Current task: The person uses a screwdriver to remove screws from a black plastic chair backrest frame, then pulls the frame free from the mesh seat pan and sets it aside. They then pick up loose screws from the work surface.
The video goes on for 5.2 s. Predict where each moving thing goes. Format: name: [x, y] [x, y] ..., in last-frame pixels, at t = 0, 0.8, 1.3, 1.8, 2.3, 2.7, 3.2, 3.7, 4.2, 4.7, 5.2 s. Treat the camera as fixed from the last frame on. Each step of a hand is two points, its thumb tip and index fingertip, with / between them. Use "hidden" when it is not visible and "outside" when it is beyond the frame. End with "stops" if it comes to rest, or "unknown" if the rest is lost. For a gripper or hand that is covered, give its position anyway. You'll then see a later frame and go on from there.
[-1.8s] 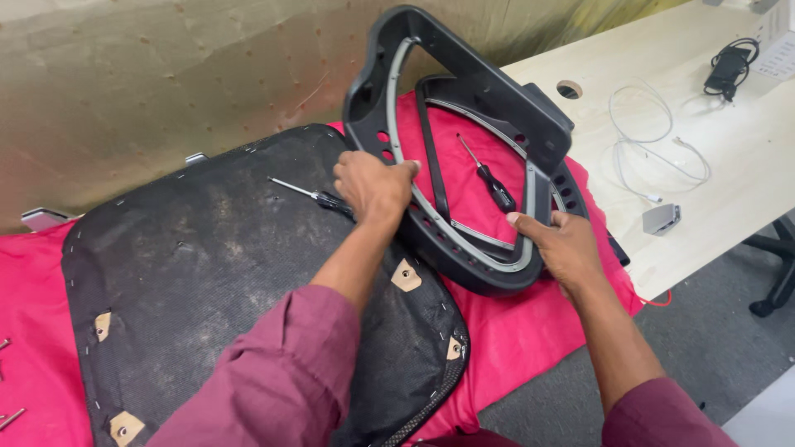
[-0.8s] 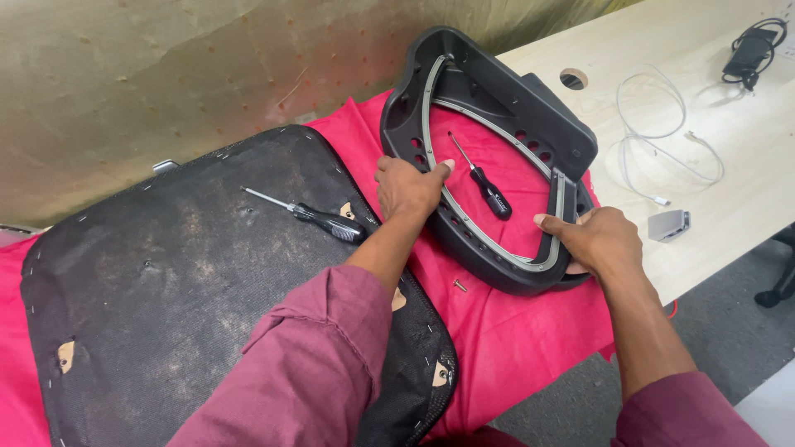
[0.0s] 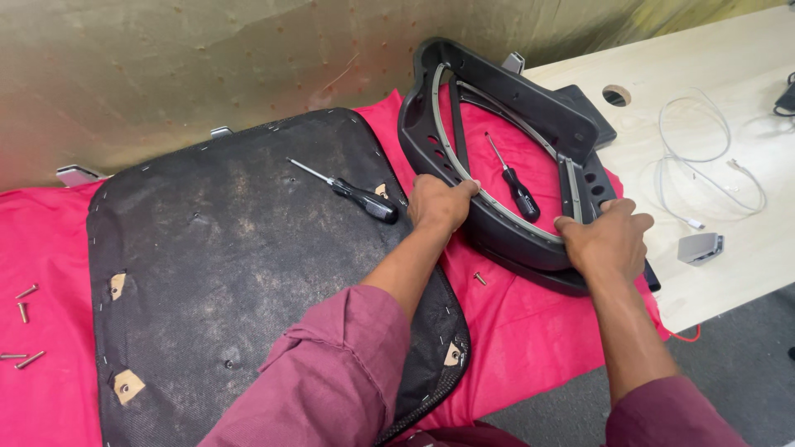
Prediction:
black plastic chair frame with silver trim: [499, 155] [541, 159] [567, 153] [566, 161] [570, 161] [539, 156] [453, 196] stops
long black-handled screwdriver: [344, 189] [344, 189] [344, 189] [344, 189] [344, 189] [344, 189] [344, 189] [344, 189] [344, 189] [344, 189] [328, 222]
left hand: [477, 183]/[436, 190] [489, 185]/[460, 183] [507, 179]/[476, 172] [501, 185]/[482, 175] [505, 219]/[478, 171] [453, 210]/[440, 182] [214, 270]/[193, 245] [98, 313]/[29, 297] [41, 299]/[47, 314] [72, 312]/[50, 286] [151, 319]/[82, 287]
right hand: [556, 221]/[614, 207] [561, 244]/[613, 247] [581, 240]/[626, 248] [577, 240]/[626, 250] [568, 251]/[643, 249] [535, 234]/[605, 207] [252, 307]/[276, 250] [124, 355]/[130, 297] [148, 346]/[172, 291] [273, 248]/[305, 211] [272, 263]/[289, 248]

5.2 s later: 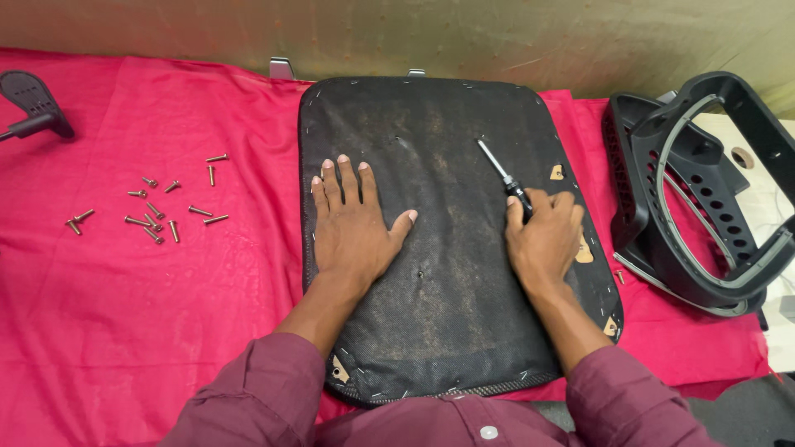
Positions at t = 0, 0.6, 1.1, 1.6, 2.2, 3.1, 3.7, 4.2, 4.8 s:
long black-handled screwdriver: [512, 186] [483, 209] [454, 214] [455, 215] [455, 213] [494, 215] [486, 222] [469, 224] [456, 219]
metal screw: [216, 220] [216, 220] [206, 218] [196, 216] [230, 191] [425, 260] [421, 267] stops
left hand: [412, 212]/[358, 162] [353, 211]/[344, 196] [231, 199]/[188, 212] [206, 221]/[197, 219] [243, 187]/[233, 188] [428, 270]/[436, 241] [423, 277]/[420, 234] [429, 278]/[425, 259] [425, 281]/[425, 255]
right hand: [511, 202]/[526, 195] [479, 230]/[493, 238] [455, 245]/[471, 245] [455, 242]/[471, 244] [459, 247]/[477, 233] [502, 213]/[557, 179] [485, 226]/[547, 185] [456, 231]/[505, 172] [464, 214]/[484, 152]

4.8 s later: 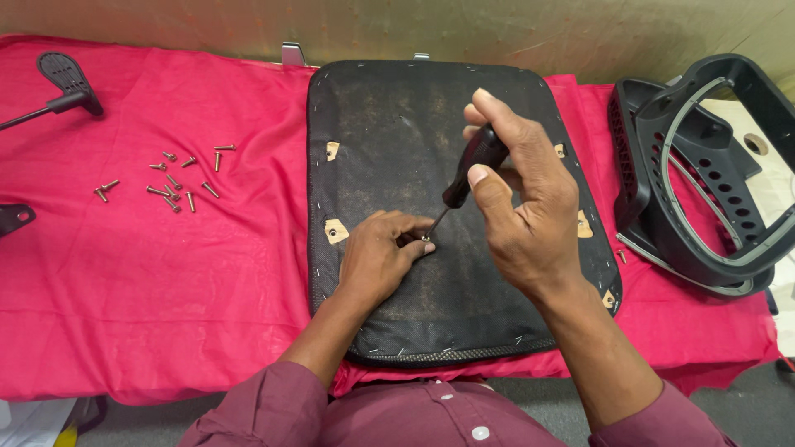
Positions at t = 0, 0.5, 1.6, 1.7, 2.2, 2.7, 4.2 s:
long black-handled screwdriver: [462, 184] [460, 182] [474, 182] [472, 188] [502, 199] [516, 196] [462, 183]
metal screw: [425, 238] [424, 236] [426, 234] [425, 234] [432, 238] [431, 237] [412, 211]
left hand: [432, 248]/[432, 222] [430, 245]/[431, 210] [436, 244]/[429, 225] [435, 246]/[427, 229] [444, 246]/[427, 237] [439, 246]/[441, 229] [417, 220]/[413, 205]
right hand: [464, 163]/[483, 99] [464, 163]/[480, 109] [462, 155]/[501, 89] [452, 164]/[488, 104] [550, 156]/[581, 153] [558, 198]/[580, 210] [467, 212]/[481, 200]

